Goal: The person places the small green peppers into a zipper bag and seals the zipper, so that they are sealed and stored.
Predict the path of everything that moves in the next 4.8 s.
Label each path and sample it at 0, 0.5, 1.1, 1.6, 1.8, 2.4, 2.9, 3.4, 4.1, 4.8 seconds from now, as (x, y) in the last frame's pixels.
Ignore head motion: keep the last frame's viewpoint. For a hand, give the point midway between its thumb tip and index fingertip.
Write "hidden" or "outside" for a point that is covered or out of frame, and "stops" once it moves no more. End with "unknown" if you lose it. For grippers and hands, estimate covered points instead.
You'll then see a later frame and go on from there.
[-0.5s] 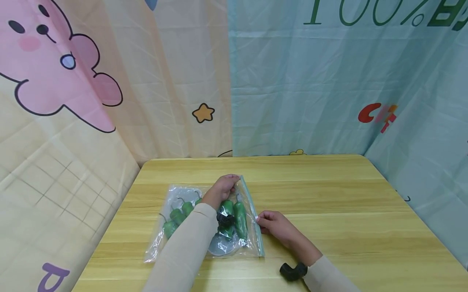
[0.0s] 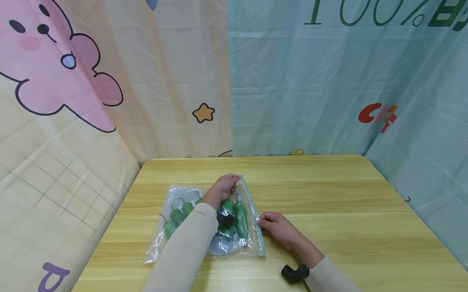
right hand: (256, 225) (256, 226) (256, 227) (257, 228) (257, 229) (258, 232) (258, 235) (259, 237) (260, 242) (262, 246)

